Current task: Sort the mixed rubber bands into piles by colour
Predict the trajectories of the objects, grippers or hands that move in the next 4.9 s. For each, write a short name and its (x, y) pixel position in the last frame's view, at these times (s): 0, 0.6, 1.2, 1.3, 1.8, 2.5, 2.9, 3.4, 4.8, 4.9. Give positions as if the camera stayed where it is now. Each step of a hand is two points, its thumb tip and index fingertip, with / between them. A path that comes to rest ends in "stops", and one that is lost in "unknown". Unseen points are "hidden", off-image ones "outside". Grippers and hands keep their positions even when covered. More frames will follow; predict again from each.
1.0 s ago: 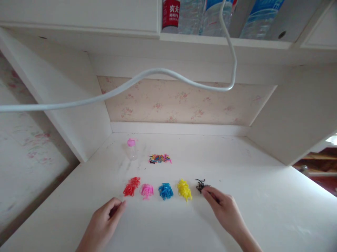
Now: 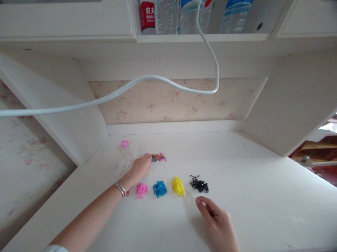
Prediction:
pink rubber band: hidden hidden hidden hidden hidden (163, 160) (163, 159) (155, 167) (140, 181) (140, 181)
red rubber band: hidden (144, 156) (126, 174) (128, 179) (128, 179) hidden hidden hidden hidden hidden
left hand: (151, 161)/(152, 160) (144, 154)/(145, 155) (126, 174)/(128, 172) (125, 176)/(128, 175) (113, 195)/(114, 192) (110, 201)/(111, 201) (109, 203)/(110, 203) (109, 203)/(111, 203) (112, 200)/(114, 201) (115, 196)/(118, 196)
right hand: (198, 203)/(195, 205) (198, 203)/(196, 205) (197, 203)/(196, 204) (197, 203)/(196, 204) (195, 200)/(193, 201) (168, 164)/(168, 162) (166, 161)/(167, 162) (158, 166)/(159, 169) (157, 181)/(158, 189) (164, 187)/(164, 195)

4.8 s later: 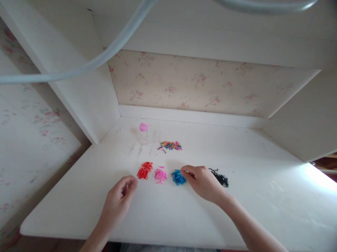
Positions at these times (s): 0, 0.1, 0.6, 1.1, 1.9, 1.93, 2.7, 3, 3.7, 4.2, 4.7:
pink rubber band: hidden hidden (164, 150) (164, 150) (164, 150) (164, 150) (163, 146) (163, 146) (163, 163) (166, 168) hidden
left hand: (136, 183)/(137, 183) (140, 180)/(140, 179) (156, 167)/(164, 168) (160, 164)/(165, 167) (165, 151)/(162, 151) (165, 151)/(162, 151) (163, 148)/(162, 150) (163, 147)/(162, 148) (162, 163)/(162, 167) (163, 166)/(165, 170) (160, 190)/(157, 195)
right hand: (185, 171)/(183, 178) (192, 178)/(189, 185) (206, 199)/(199, 199) (208, 203)/(199, 203) (209, 204)/(199, 204) (209, 204)/(199, 204) (208, 202)/(200, 205) (208, 201)/(199, 204) (205, 201)/(197, 202) stops

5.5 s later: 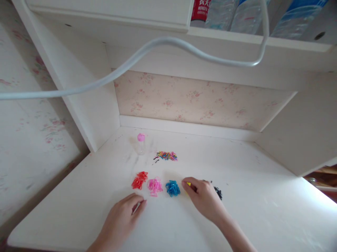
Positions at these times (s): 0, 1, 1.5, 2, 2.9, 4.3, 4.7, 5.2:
pink rubber band: hidden hidden (177, 158) (179, 158) (155, 175) hidden hidden hidden
pink rubber band: hidden hidden hidden hidden hidden hidden (172, 158) (161, 172)
left hand: (146, 201)/(145, 208) (144, 204)/(143, 211) (144, 205)/(144, 211) (144, 205)/(144, 211) (144, 204)/(144, 210) (174, 161)/(173, 162) (174, 159)/(174, 160) (160, 172)/(158, 174)
right hand: (185, 182)/(182, 186) (180, 160)/(179, 161) (179, 160)/(178, 159) (181, 158)/(180, 159) (157, 172)/(156, 176) (210, 206)/(204, 204) (212, 208)/(205, 205) (209, 206)/(203, 204)

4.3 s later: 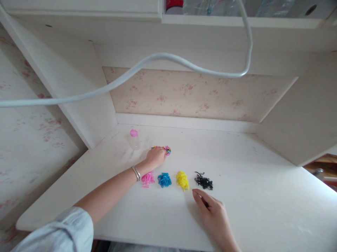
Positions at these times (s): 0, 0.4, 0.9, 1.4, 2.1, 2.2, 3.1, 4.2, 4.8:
pink rubber band: hidden (164, 152) (152, 166) (149, 170) (149, 170) (149, 170) (149, 170) hidden hidden
left hand: (166, 155)/(165, 156) (165, 153)/(166, 154) (151, 165)/(149, 167) (144, 166)/(142, 170) (130, 189)/(135, 188) (130, 189)/(137, 183) (138, 188)/(139, 189) (133, 192)/(137, 188) (129, 198)/(135, 197)
right hand: (195, 195)/(192, 194) (197, 197)/(192, 195) (194, 195)/(190, 194) (192, 193)/(190, 193) (167, 156)/(169, 157) (169, 156)/(170, 158) (159, 162)/(158, 166) (165, 152)/(164, 151) (160, 148)/(160, 150)

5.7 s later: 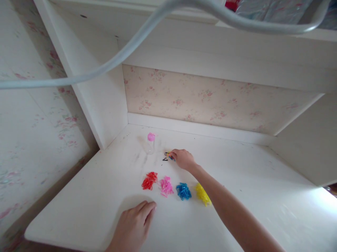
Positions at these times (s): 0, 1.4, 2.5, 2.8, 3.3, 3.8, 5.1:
pink rubber band: hidden hidden (184, 150) (180, 161) (169, 179) hidden hidden
left hand: (151, 209)/(158, 207) (179, 170)/(180, 172) (185, 148)/(184, 150) (182, 160)/(181, 160) (168, 179)/(167, 184) (149, 194)/(156, 191) (147, 209)/(153, 212)
right hand: (173, 153)/(172, 156) (223, 216)/(217, 213) (226, 219)/(217, 214) (224, 218)/(215, 214) (220, 216)/(214, 211) (219, 215)/(214, 211) (164, 151)/(166, 150)

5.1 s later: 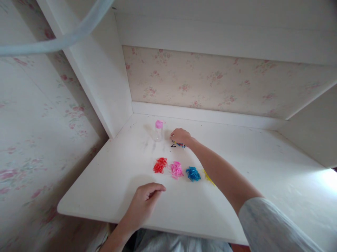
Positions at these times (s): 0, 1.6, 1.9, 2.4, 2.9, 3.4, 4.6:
pink rubber band: hidden (167, 136) (176, 150) (182, 162) hidden hidden hidden
left hand: (161, 189)/(167, 191) (162, 191)/(166, 193) (162, 191)/(167, 193) (165, 190)/(170, 191) (179, 148)/(181, 147) (183, 141)/(181, 137) (184, 140)/(182, 142)
right hand: (172, 138)/(173, 138) (168, 141)/(169, 137) (178, 149)/(177, 151) (187, 162)/(184, 164) (228, 197)/(222, 196) (228, 198)/(221, 197) (226, 197)/(218, 196)

